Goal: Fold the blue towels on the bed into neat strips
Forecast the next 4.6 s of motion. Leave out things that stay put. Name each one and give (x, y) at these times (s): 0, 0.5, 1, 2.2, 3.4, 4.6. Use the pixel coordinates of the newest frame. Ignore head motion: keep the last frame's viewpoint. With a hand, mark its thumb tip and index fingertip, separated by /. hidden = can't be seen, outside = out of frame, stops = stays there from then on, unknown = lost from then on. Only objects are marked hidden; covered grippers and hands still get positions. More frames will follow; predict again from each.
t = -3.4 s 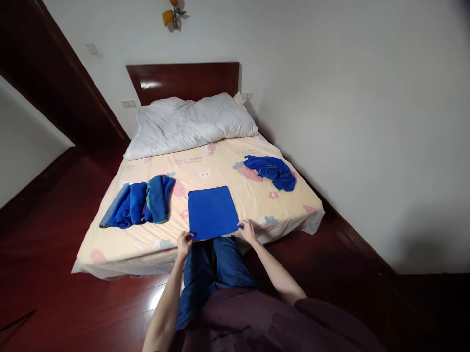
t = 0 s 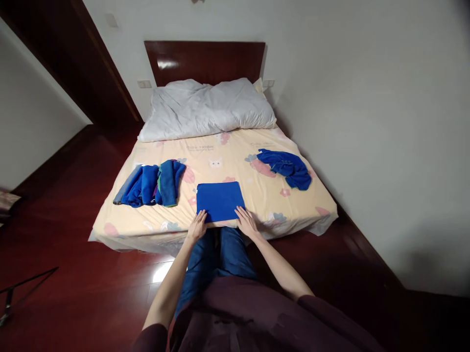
small blue towel: (220, 200) (221, 202) (221, 206) (221, 203) (221, 203) (220, 210)
left hand: (205, 224)/(207, 214) (205, 219)/(207, 212) (197, 228)/(204, 221) (196, 216)/(196, 219) (192, 216)/(191, 216) (197, 222)/(199, 215)
right hand: (239, 219)/(234, 210) (236, 216)/(232, 210) (247, 223)/(239, 217) (245, 211)/(250, 218) (249, 209)/(250, 211) (247, 220)/(240, 212)

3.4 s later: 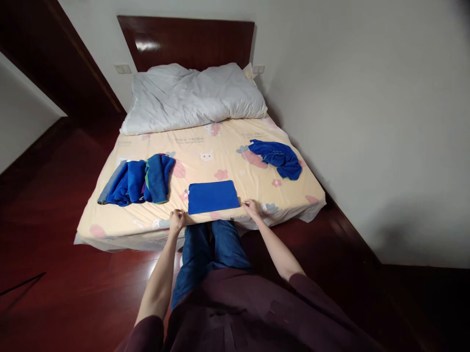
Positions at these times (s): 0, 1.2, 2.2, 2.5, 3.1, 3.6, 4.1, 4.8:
small blue towel: (213, 197) (213, 204) stops
left hand: (184, 212)/(183, 212) (190, 218)/(191, 210) (186, 212)/(185, 218) (186, 211)/(185, 215) (193, 216)/(197, 207) (189, 216)/(196, 208) (189, 217)/(191, 211) (186, 210)/(186, 208)
right hand: (241, 202)/(243, 203) (240, 212)/(233, 205) (236, 207)/(239, 211) (237, 205)/(239, 209) (235, 211)/(229, 203) (238, 210)/(230, 204) (238, 210)/(235, 206) (236, 203)/(238, 210)

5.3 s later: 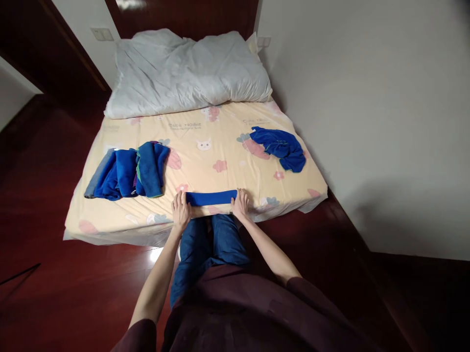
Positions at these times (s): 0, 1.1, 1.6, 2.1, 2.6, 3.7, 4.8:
small blue towel: (211, 198) (211, 201) (211, 197) (188, 179) (150, 174) (160, 163) (163, 166)
left hand: (190, 203)/(186, 193) (198, 203)/(195, 207) (195, 188)/(195, 191) unknown
right hand: (232, 198)/(235, 190) (232, 202)/(227, 193) (230, 205)/(224, 190) (189, 200)/(190, 191) unknown

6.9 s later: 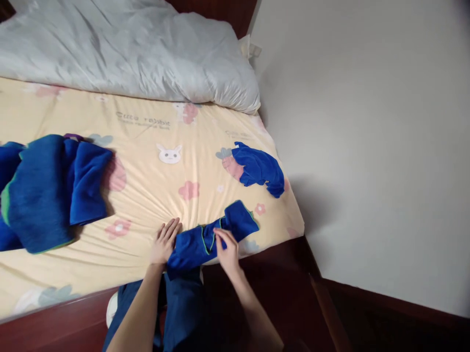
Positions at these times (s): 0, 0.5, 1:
blue towel with green trim: (209, 238) (220, 240) (200, 288)
left hand: (176, 237)/(182, 222) (179, 241)/(181, 229) outside
right hand: (220, 236)/(211, 230) (202, 284)/(201, 278) outside

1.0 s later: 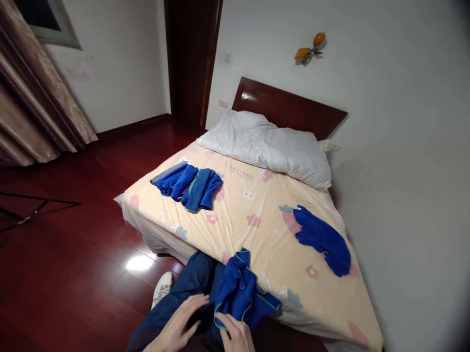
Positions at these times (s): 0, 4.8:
blue towel with green trim: (241, 291) (273, 253)
left hand: (197, 319)/(208, 300) (202, 185)/(202, 182)
right hand: (226, 325)/(214, 315) (401, 303)/(386, 292)

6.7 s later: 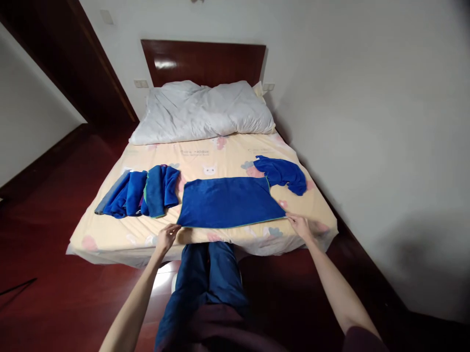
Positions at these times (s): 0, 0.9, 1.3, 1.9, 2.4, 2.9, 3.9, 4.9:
blue towel with green trim: (228, 201) (225, 216) (222, 223) (225, 220) stops
left hand: (179, 227)/(182, 227) (226, 218)/(229, 211) (224, 221)/(227, 209) (225, 220)/(228, 209) (224, 221)/(228, 210) (229, 217)/(231, 207) (199, 187)/(197, 180) (195, 203)/(192, 194)
right hand: (289, 218)/(284, 217) (278, 199)/(272, 196) unknown

